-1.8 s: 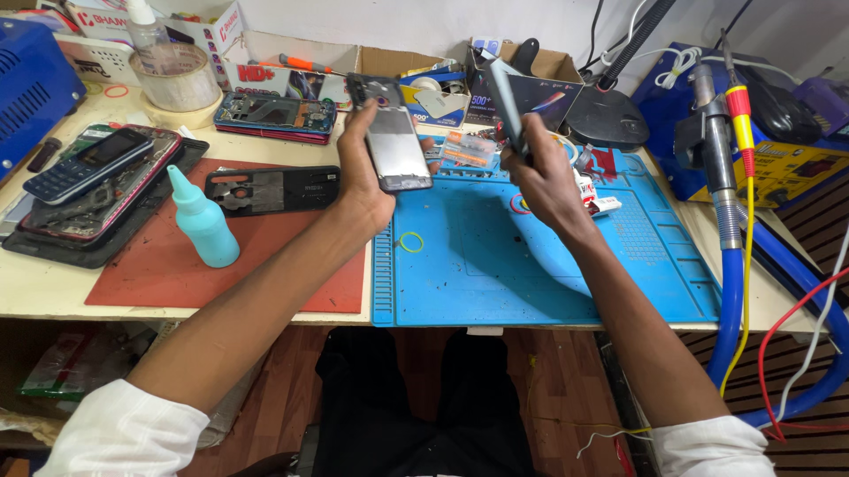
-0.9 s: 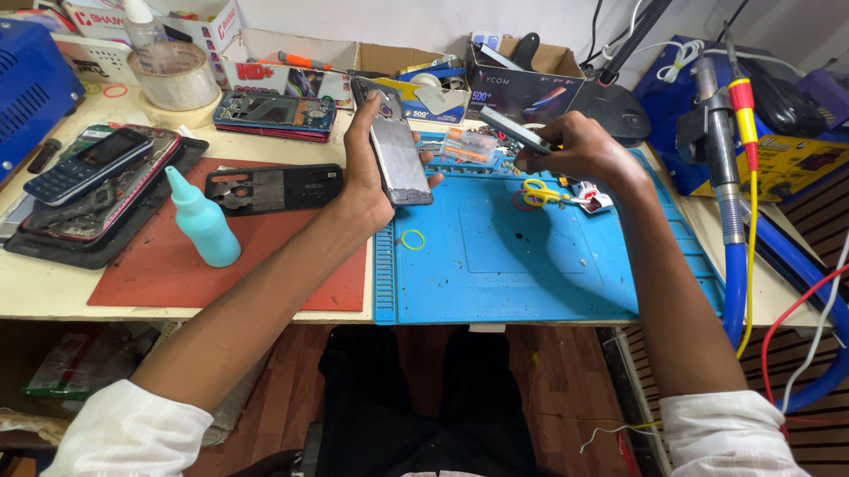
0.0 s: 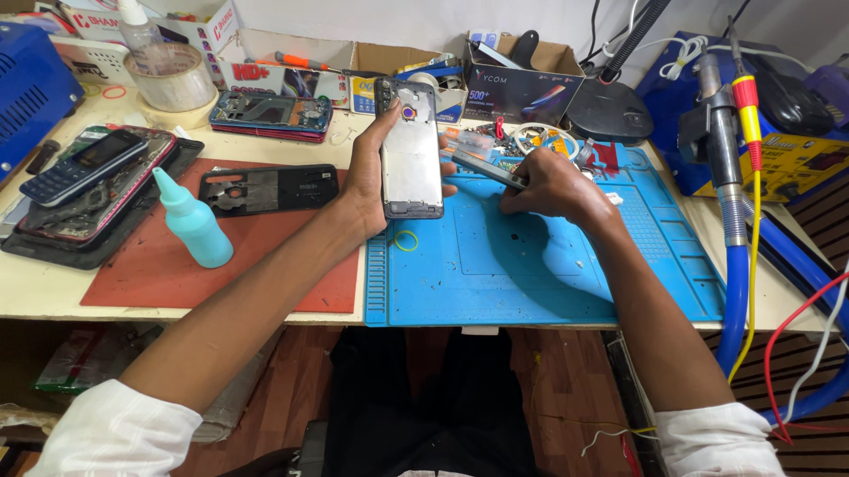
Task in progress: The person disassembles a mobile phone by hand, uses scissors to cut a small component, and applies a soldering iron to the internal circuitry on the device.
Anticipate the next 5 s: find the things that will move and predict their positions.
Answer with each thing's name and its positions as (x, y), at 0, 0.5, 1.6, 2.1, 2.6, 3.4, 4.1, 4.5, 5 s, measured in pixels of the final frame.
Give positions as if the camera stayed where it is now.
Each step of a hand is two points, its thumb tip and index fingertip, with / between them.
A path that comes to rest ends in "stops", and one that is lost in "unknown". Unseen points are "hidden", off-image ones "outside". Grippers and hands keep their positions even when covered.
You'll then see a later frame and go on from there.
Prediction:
smartphone with exposed silver back: (410, 151) (437, 173) (443, 192) (442, 190) (436, 189) (441, 200) stops
gray pen-shaped electric screwdriver: (490, 171) (526, 101) (502, 123) (524, 93) (581, 86) (583, 86) (562, 95) stops
left hand: (391, 99)/(437, 131) (409, 110)/(473, 139) (424, 124)/(481, 157) (417, 120)/(481, 155) (413, 130)/(475, 155) (422, 134)/(477, 164) stops
right hand: (508, 209)/(515, 198) (525, 134)/(530, 141) (494, 148)/(502, 137) (507, 145)/(500, 113) (551, 99)/(560, 93) (532, 108)/(550, 90) (510, 125)/(529, 104) stops

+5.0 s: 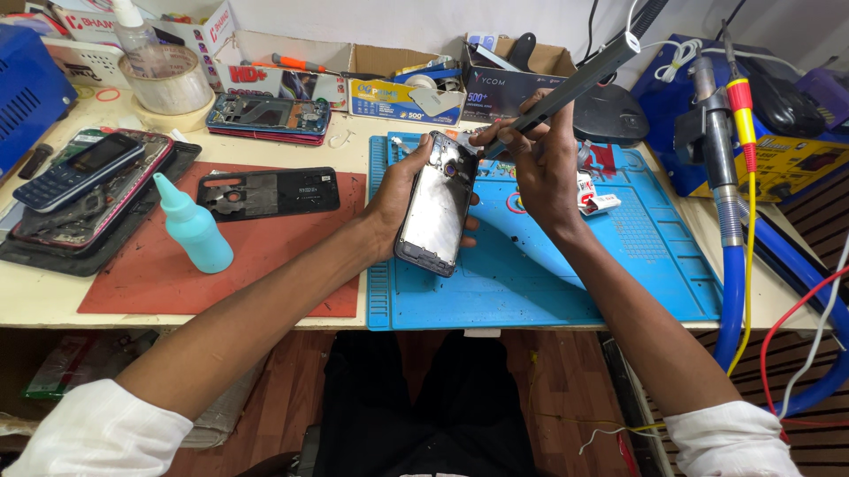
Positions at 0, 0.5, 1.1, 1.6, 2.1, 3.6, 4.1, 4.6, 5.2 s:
smartphone with exposed silver back: (438, 204) (438, 204) (404, 164) (403, 164) (402, 164) (389, 159) (396, 164) (428, 186) (431, 187)
gray pen-shaped electric screwdriver: (558, 98) (558, 97) (565, 84) (534, 154) (537, 150) (464, 235) (443, 233) (481, 130) (489, 133)
small yellow-handled scissors: (535, 200) (535, 200) (535, 200) (539, 199) (546, 179) (544, 194) stops
left hand: (424, 132)/(475, 166) (425, 131)/(474, 167) (364, 95)/(432, 129) (363, 96)/(428, 127) (362, 96)/(425, 129) (339, 102)/(398, 124) (354, 104)/(415, 133) (411, 111)/(467, 152) (414, 114)/(471, 155)
right hand: (505, 128)/(526, 109) (505, 128)/(524, 109) (535, 119)/(538, 110) (532, 186)/(530, 176) (548, 184)/(546, 169) (473, 273)/(461, 261) (461, 262)/(456, 250) (472, 171)/(475, 165) (478, 164)/(488, 156)

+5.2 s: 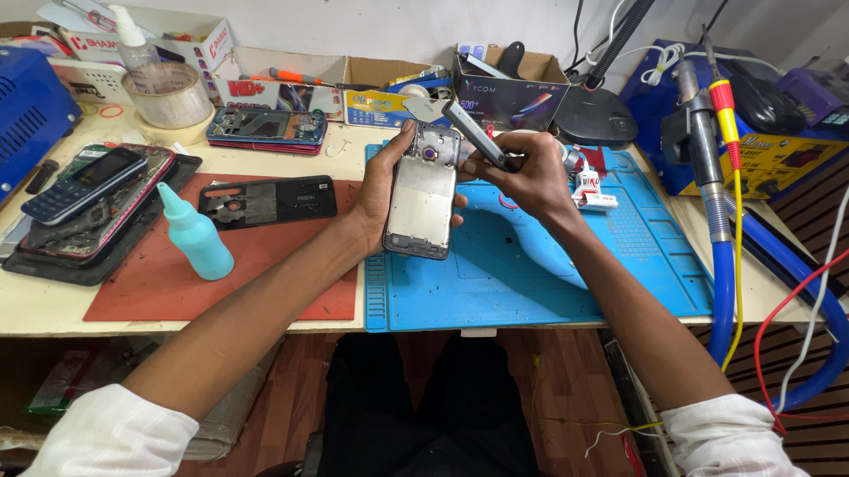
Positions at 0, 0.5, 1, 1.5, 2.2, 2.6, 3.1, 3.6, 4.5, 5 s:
smartphone with exposed silver back: (423, 191) (425, 192) (434, 202) (439, 210) (440, 220) (439, 225) (429, 216) (434, 222) (434, 229) (433, 229)
gray pen-shaped electric screwdriver: (479, 136) (474, 153) (504, 120) (509, 132) (491, 142) (498, 129) (532, 80) (552, 100) (543, 104) (542, 103)
left hand: (405, 120)/(461, 158) (403, 120)/(461, 159) (414, 126)/(475, 161) (434, 142)/(482, 177) (439, 151)/(478, 189) (439, 158)/(486, 192) (424, 155)/(474, 173) (430, 158)/(478, 181) (435, 160)/(477, 193) (432, 159)/(475, 193)
right hand: (469, 168)/(479, 159) (472, 174)/(482, 161) (489, 143)/(493, 141) (476, 157)/(479, 143) (475, 166)/(474, 146) (474, 172)/(473, 156) (519, 113)/(508, 97) (514, 118)/(523, 104) (498, 141)/(506, 116) (493, 136)/(503, 116)

